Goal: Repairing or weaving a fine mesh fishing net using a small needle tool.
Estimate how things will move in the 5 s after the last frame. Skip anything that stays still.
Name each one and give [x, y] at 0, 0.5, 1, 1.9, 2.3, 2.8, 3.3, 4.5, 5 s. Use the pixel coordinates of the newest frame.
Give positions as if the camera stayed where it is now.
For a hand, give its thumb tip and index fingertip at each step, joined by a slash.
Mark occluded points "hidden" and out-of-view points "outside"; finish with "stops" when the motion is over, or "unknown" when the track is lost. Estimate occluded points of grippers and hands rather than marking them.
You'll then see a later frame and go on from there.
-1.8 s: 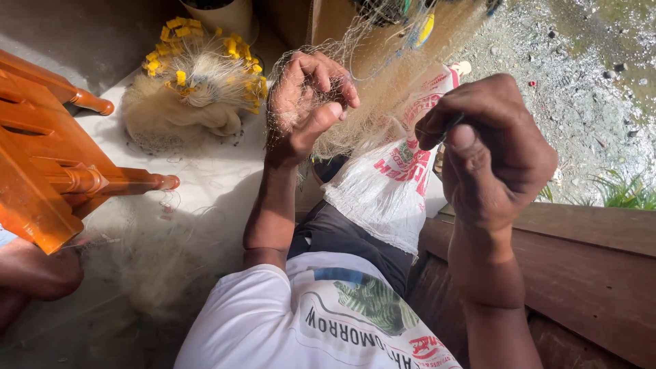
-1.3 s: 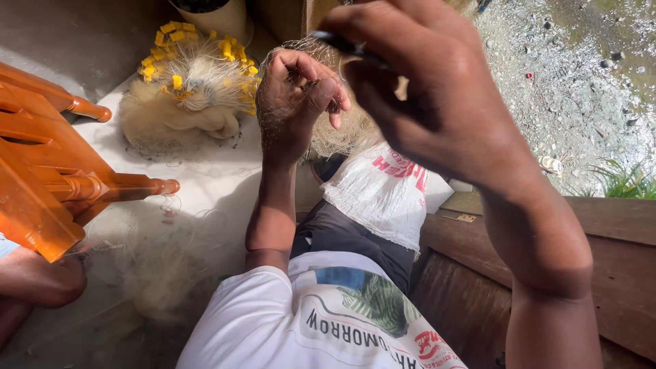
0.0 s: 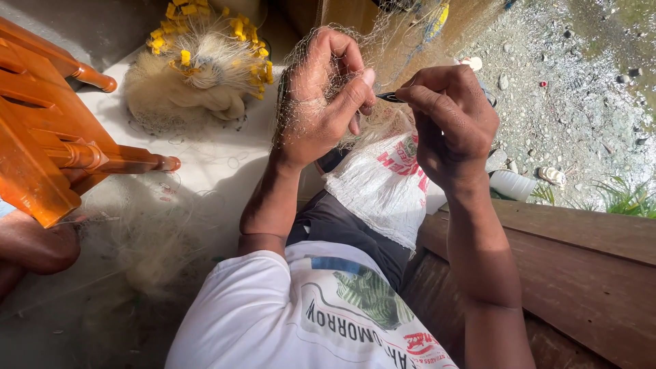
fine mesh fishing net: [369, 67] [366, 63] [366, 64] [373, 64] [378, 71] [374, 66] [378, 75] [380, 80] [369, 86]
small black netting needle: [398, 97] [394, 100] [394, 101] [366, 101] [459, 154] [490, 191] [416, 122] [471, 115] [424, 105]
left hand: [373, 79]/[360, 66] [372, 78]/[360, 67] [373, 78]/[360, 69] [377, 74]/[367, 63] [373, 71]/[361, 63] [361, 61]/[350, 52] [361, 65]/[345, 56] [371, 69]/[351, 61] [379, 77]/[358, 65]
right hand: [412, 97]/[398, 94] [406, 101]/[394, 98] [406, 102]/[395, 98] [359, 108]/[367, 95] [453, 160]/[469, 152] [477, 199]/[487, 195] [399, 114]/[401, 103] [428, 100]/[449, 66] [379, 79]/[382, 67]

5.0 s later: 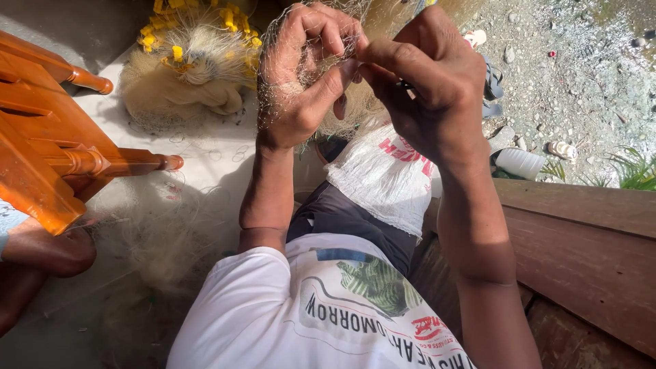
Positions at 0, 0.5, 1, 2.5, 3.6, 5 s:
fine mesh fishing net: [348, 72] [359, 71] [369, 60] [360, 61] [364, 66] [370, 61]
small black netting needle: [408, 87] [430, 69] [454, 74] [429, 78] [426, 87] [468, 146]
left hand: [358, 61]/[334, 50] [355, 53]/[333, 44] [362, 60]/[341, 18] [379, 86]/[368, 45] [356, 90]/[368, 34] [360, 67]/[362, 35]
right hand: [360, 63]/[360, 50] [378, 49]/[385, 42] [400, 58]/[407, 55] [398, 44]/[400, 38] [387, 83]/[382, 66] [490, 139]/[448, 91]

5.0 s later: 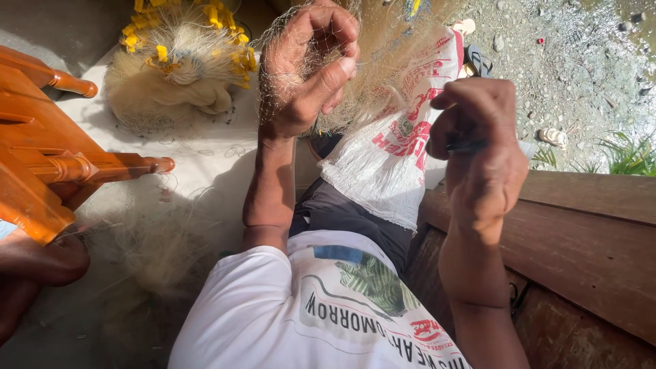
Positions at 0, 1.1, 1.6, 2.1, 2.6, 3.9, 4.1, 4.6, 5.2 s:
fine mesh fishing net: [361, 59] [357, 60] [353, 61] [370, 64] [374, 70] [396, 70] [395, 69] [383, 66] [391, 80]
small black netting needle: [463, 147] [366, 88] [373, 78] [494, 171] [426, 83] [530, 61] [531, 57] [538, 49] [494, 64]
left hand: [350, 66]/[351, 33] [359, 72]/[361, 46] [361, 86]/[375, 54] [351, 77]/[374, 49] [358, 97]/[379, 58] [364, 21]/[378, 22] [360, 27]/[379, 41] [387, 56]/[388, 60] [352, 72]/[364, 58]
right hand: [486, 141]/[441, 90] [364, 96]/[370, 86] [372, 88]/[397, 58] [504, 207]/[537, 186] [411, 81]/[411, 53] [506, 51]/[509, 53] [505, 46]/[508, 52] [509, 40]/[516, 44] [468, 60]/[466, 56]

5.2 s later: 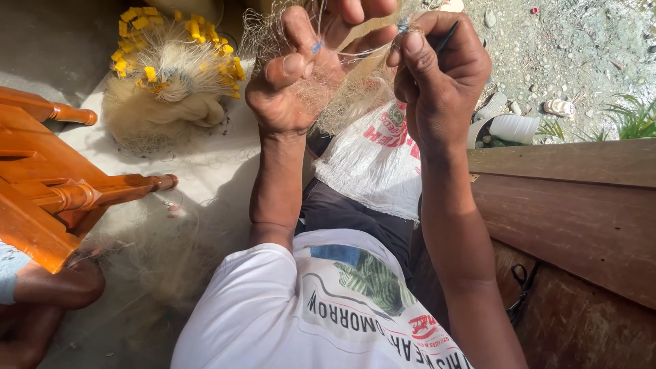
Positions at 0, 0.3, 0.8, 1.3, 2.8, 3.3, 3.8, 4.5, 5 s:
fine mesh fishing net: [343, 72] [347, 73] [356, 71] [346, 71] [343, 70] [354, 70] [354, 69] [338, 75] [333, 81]
small black netting needle: [445, 39] [448, 70] [412, 152] [414, 73] [402, 106] [381, 136] [403, 178] [419, 185] [432, 192]
left hand: [301, 69]/[309, 54] [305, 63]/[314, 55] [319, 74]/[321, 63] [302, 80]/[309, 58] [302, 73]/[309, 47] [295, 78]/[306, 53] [301, 65]/[303, 58] [320, 82]/[292, 81] [320, 91]/[299, 100]
right hand: [417, 39]/[417, 35] [419, 62]/[434, 31] [382, 145]/[377, 128] [392, 58]/[387, 63] [368, 61]/[370, 60] [344, 121]/[342, 111] [369, 157]/[371, 143] [382, 166]/[382, 159] [395, 174]/[397, 168]

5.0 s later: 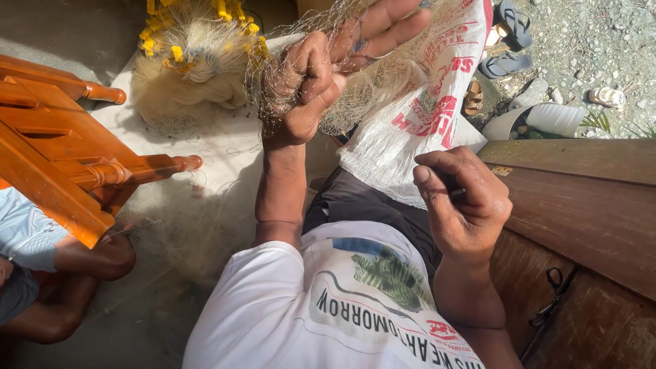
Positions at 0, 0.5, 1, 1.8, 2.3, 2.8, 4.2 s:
fine mesh fishing net: [354, 70] [349, 74] [353, 70] [375, 61] [369, 52] [348, 38] [297, 39]
small black netting needle: [455, 194] [457, 203] [438, 215] [403, 242] hidden hidden hidden
left hand: [339, 81]/[316, 90] [340, 87]/[324, 91] [349, 93]/[337, 99] [361, 79]/[358, 91] [341, 72]/[312, 75] [315, 59]/[297, 79] [319, 75]/[289, 83]
right hand: [416, 172]/[418, 165] [419, 181]/[422, 175] [403, 198]/[403, 189] [381, 224]/[370, 216] [435, 177]/[433, 171] [440, 155]/[435, 155] [344, 94]/[352, 72]

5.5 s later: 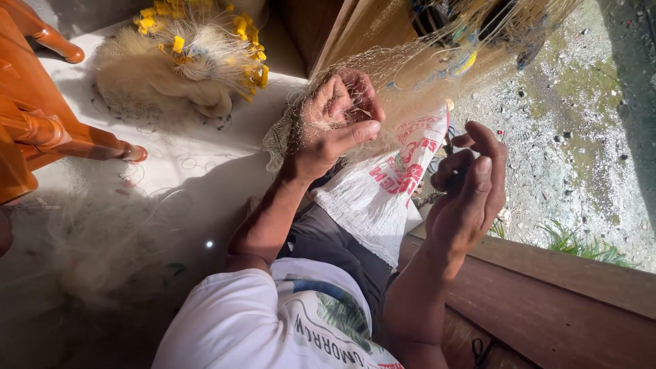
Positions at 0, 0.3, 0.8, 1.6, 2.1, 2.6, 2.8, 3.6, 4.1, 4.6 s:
fine mesh fishing net: [384, 87] [390, 91] [396, 88] [382, 103] [399, 98] [415, 101] [402, 101] [402, 86] stops
small black netting needle: [456, 176] [436, 158] [405, 129] [465, 66] [511, 60] [471, 45] [458, 40] [423, 128] [418, 121] [466, 139]
left hand: [377, 126]/[368, 106] [382, 135]/[368, 107] [388, 138]/[352, 122] [395, 139]/[387, 111] [386, 135]/[352, 111] [402, 139]/[363, 115] [388, 112]/[349, 103] [395, 116]/[356, 104] [391, 123]/[357, 105] [398, 129]/[361, 114]
right hand: [482, 157]/[469, 125] [401, 135]/[398, 117] [403, 139]/[423, 111] [430, 78]/[460, 46] [538, 53]/[562, 4] outside/[514, 45] [471, 48]/[473, 29] [420, 139]/[432, 119] [412, 129]/[430, 98] [469, 148]/[493, 119]

